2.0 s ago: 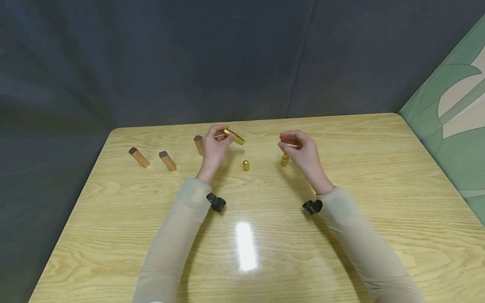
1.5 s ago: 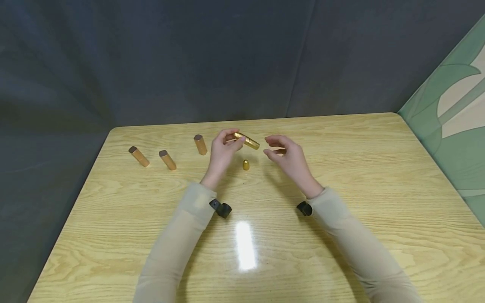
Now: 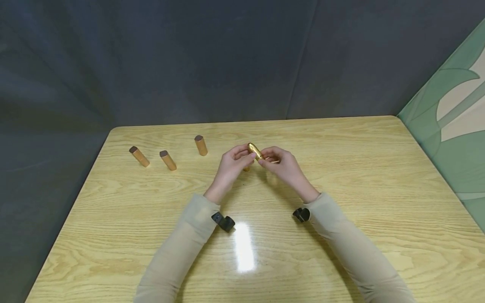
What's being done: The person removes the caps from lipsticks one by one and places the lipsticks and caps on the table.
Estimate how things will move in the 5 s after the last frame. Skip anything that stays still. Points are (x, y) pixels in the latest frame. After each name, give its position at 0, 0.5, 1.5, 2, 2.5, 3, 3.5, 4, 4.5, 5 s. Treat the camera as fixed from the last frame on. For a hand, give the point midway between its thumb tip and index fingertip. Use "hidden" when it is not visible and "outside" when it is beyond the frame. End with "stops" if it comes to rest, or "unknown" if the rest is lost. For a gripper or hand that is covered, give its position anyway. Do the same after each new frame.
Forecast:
gold lipstick base: (261, 157) (260, 156) (258, 156) (259, 156) (258, 158) (261, 156) (264, 155) (270, 157) (271, 155) (277, 151)
gold bullet-shaped lipstick cap: (253, 148) (253, 147) (250, 147) (249, 144) (248, 144) (240, 143) (235, 146) (232, 149) (232, 152) (233, 155)
left hand: (258, 150) (260, 148) (259, 148) (258, 145) (256, 145) (247, 142) (242, 143) (238, 144) (237, 146) (237, 150)
right hand: (265, 158) (264, 158) (262, 157) (264, 157) (263, 159) (266, 158) (269, 152) (272, 148) (275, 146) (283, 142)

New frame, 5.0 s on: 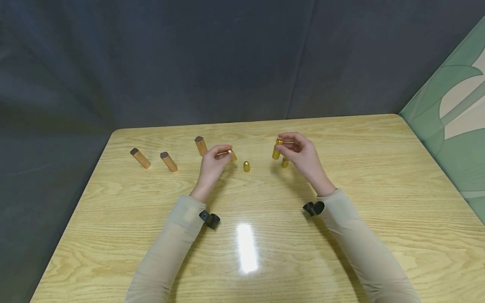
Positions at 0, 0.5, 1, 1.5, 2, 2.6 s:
gold lipstick base: (277, 151) (290, 146) (302, 146) (303, 152) (301, 157) (302, 157)
gold bullet-shaped lipstick cap: (233, 156) (232, 158) (233, 162) (233, 165) stops
left hand: (237, 151) (238, 154) (239, 157) (239, 160) (240, 163) (241, 164)
right hand: (283, 142) (298, 138) (310, 139) (309, 145) (307, 152) (309, 152)

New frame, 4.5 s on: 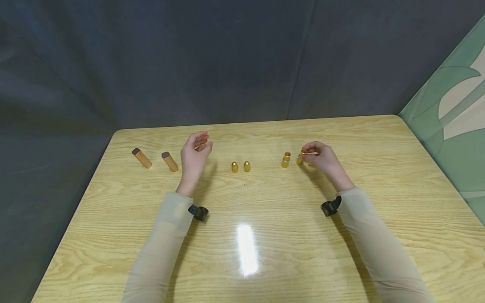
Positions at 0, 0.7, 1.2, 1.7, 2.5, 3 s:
left hand: (215, 137) (204, 137) (207, 141) stops
right hand: (307, 154) (307, 153) (307, 154) (307, 154) (308, 148) (306, 140)

